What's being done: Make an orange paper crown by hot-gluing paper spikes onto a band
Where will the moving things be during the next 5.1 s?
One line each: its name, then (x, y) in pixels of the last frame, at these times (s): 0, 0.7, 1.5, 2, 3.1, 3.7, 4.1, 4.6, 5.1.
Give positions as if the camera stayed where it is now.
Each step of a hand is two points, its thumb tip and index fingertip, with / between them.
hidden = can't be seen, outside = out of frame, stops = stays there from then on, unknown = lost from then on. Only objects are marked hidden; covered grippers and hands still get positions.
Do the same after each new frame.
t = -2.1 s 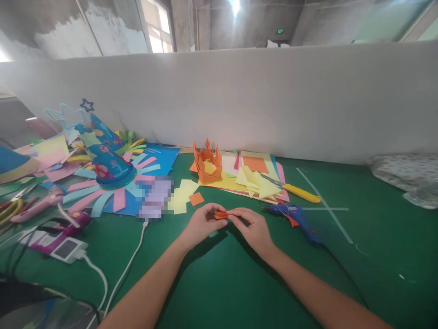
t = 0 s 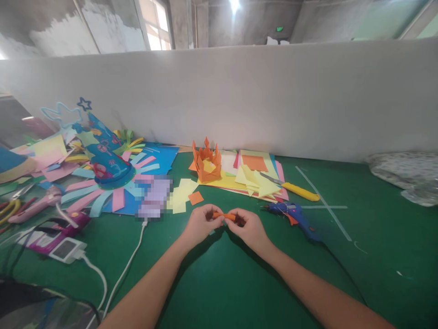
small folded orange paper: (226, 217) (226, 217) (209, 208) (224, 221) (225, 227) stops
left hand: (225, 218)/(221, 217) (218, 220)/(219, 214) (208, 214)/(210, 205) (218, 222)/(217, 216) (213, 227)/(224, 232) (215, 228)/(224, 232) stops

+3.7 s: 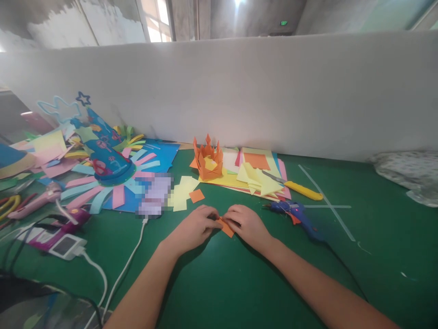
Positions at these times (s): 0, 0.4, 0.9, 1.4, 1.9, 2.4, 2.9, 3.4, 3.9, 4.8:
small folded orange paper: (227, 228) (227, 228) (228, 228) (227, 227) (228, 228) (227, 227) (228, 226) (226, 222) (227, 219) (226, 215)
right hand: (226, 219)/(223, 223) (226, 218)/(223, 224) (227, 220)/(223, 224) (229, 220)/(223, 224) (229, 221)/(223, 223) (230, 220)/(221, 221) (236, 220)/(226, 221) (230, 218)/(224, 221) (234, 217)/(223, 214) (230, 219)/(231, 224)

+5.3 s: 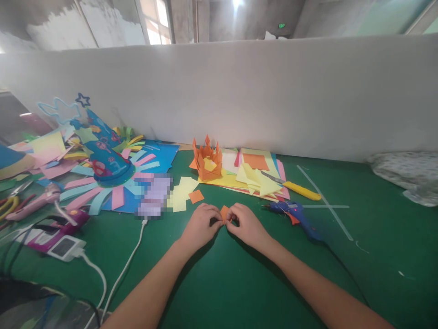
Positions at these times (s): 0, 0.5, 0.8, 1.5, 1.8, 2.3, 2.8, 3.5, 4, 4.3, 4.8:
small folded orange paper: (225, 215) (225, 214) (225, 214) (225, 217) (226, 221) (229, 228) stops
left hand: (222, 222)/(223, 225) (223, 221)/(224, 225) (223, 221)/(223, 222) (221, 221)/(220, 220) (218, 221)/(219, 221) (221, 224)/(227, 228) (220, 227)/(227, 233) (218, 227)/(226, 234) stops
right hand: (229, 221)/(229, 223) (229, 221)/(228, 222) (228, 219)/(229, 222) (231, 216)/(217, 207) (229, 218)/(218, 211) (229, 219)/(229, 223) (229, 219)/(227, 221) (227, 223)/(224, 227) (226, 223)/(226, 228) (227, 223)/(226, 227) (231, 223)/(235, 232)

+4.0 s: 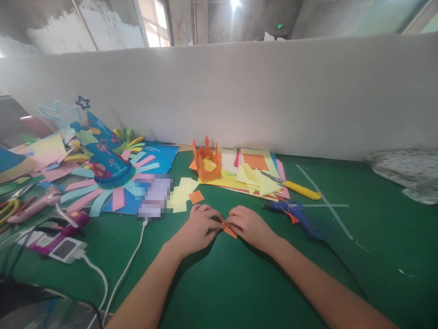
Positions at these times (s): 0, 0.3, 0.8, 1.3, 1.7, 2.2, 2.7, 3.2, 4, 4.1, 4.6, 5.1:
small folded orange paper: (229, 230) (229, 231) (230, 229) (228, 223) (226, 219) stops
left hand: (219, 227)/(226, 233) (218, 228)/(226, 232) (219, 228)/(225, 232) (220, 228)/(227, 231) (213, 221)/(224, 227) (212, 222)/(224, 230) (223, 222)/(223, 218) (222, 222)/(222, 216) (220, 222)/(225, 221) (220, 222)/(226, 225) (223, 222)/(227, 225) (213, 221)/(225, 225)
right hand: (227, 223)/(227, 228) (227, 223)/(226, 227) (231, 223)/(235, 232) (231, 224)/(228, 223) (230, 225)/(224, 219) (228, 221)/(226, 226) (229, 220)/(228, 222) (229, 220)/(226, 221) (237, 217)/(230, 217) (237, 217)/(228, 217) (232, 213)/(222, 206) (239, 217)/(227, 221)

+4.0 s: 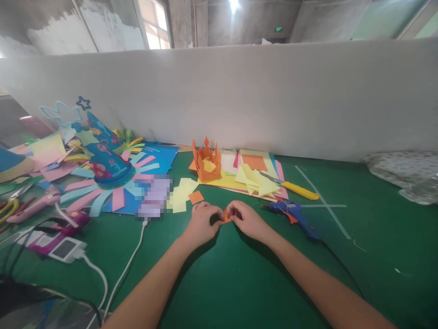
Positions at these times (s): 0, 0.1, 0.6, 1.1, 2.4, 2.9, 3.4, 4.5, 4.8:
small folded orange paper: (227, 217) (227, 218) (227, 216) (227, 216) (228, 217) (231, 220) (234, 224) (235, 235) (234, 234)
left hand: (219, 222)/(224, 221) (220, 222)/(225, 225) (222, 222)/(227, 225) (212, 221)/(225, 225) (227, 230)/(228, 233) (234, 239)/(237, 234) (232, 242)/(239, 237) (232, 246)/(240, 245) (231, 247)/(240, 246)
right hand: (236, 217)/(229, 217) (236, 217)/(227, 217) (232, 214)/(222, 206) (238, 217)/(226, 221) (236, 216)/(227, 214) (242, 220)/(234, 218) (238, 217)/(234, 214) (238, 226)/(234, 226) (240, 226)/(237, 226)

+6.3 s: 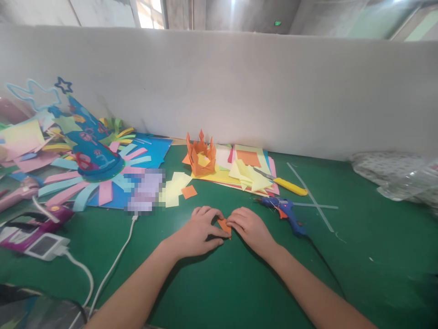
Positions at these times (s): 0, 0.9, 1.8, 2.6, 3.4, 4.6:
left hand: (223, 242)/(232, 239) (223, 241)/(231, 241) (224, 240)/(231, 241) (225, 240)/(233, 238) (206, 225)/(223, 226) (211, 225)/(227, 229)
right hand: (229, 221)/(228, 227) (231, 227)/(228, 231) (234, 225)/(229, 227) (237, 225)/(231, 226) (238, 225)/(225, 233) (231, 223)/(233, 228)

